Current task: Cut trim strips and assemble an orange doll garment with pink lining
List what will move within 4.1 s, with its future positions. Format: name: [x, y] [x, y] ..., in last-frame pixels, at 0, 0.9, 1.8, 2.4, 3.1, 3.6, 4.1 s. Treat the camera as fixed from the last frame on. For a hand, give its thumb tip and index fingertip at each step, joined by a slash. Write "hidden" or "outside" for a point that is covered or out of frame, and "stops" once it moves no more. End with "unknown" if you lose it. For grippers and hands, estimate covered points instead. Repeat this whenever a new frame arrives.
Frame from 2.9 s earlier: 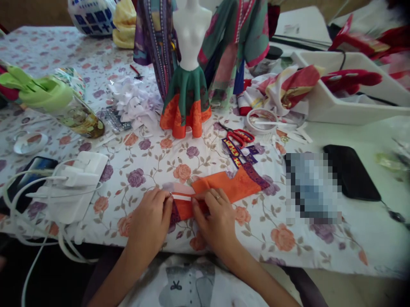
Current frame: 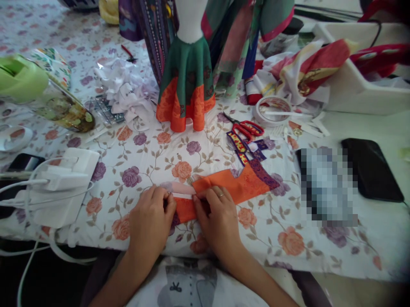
narrow white tape strip: [182, 195] [182, 196] [181, 195] [178, 195] [177, 199] [182, 196] [196, 210]
small pale pink fabric piece: [179, 188] [178, 188] [179, 186] [177, 185] [177, 187] [182, 186] [194, 194]
left hand: [168, 196]/[166, 203] [182, 217]/[187, 203] [174, 212]/[174, 197] [171, 212]/[170, 193] [164, 208]/[164, 196] [180, 196]/[177, 195] [189, 211]/[191, 205]
right hand: [199, 195]/[198, 202] [202, 196]/[197, 200] [194, 211]/[189, 200] [195, 210]/[190, 198] [198, 210]/[191, 200] [220, 198]/[212, 188] [223, 192]/[222, 196]

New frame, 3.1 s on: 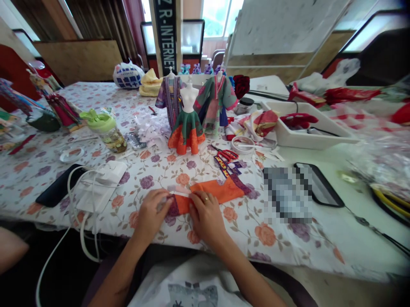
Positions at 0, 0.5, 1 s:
narrow white tape strip: [180, 194] [183, 195] [192, 198]
small pale pink fabric piece: [179, 189] [184, 191] [192, 193]
left hand: [171, 198]/[171, 192] [182, 195]/[179, 194] [187, 197]/[189, 197]
right hand: [194, 202]/[189, 196] [209, 193]/[203, 187] [210, 189]/[210, 190]

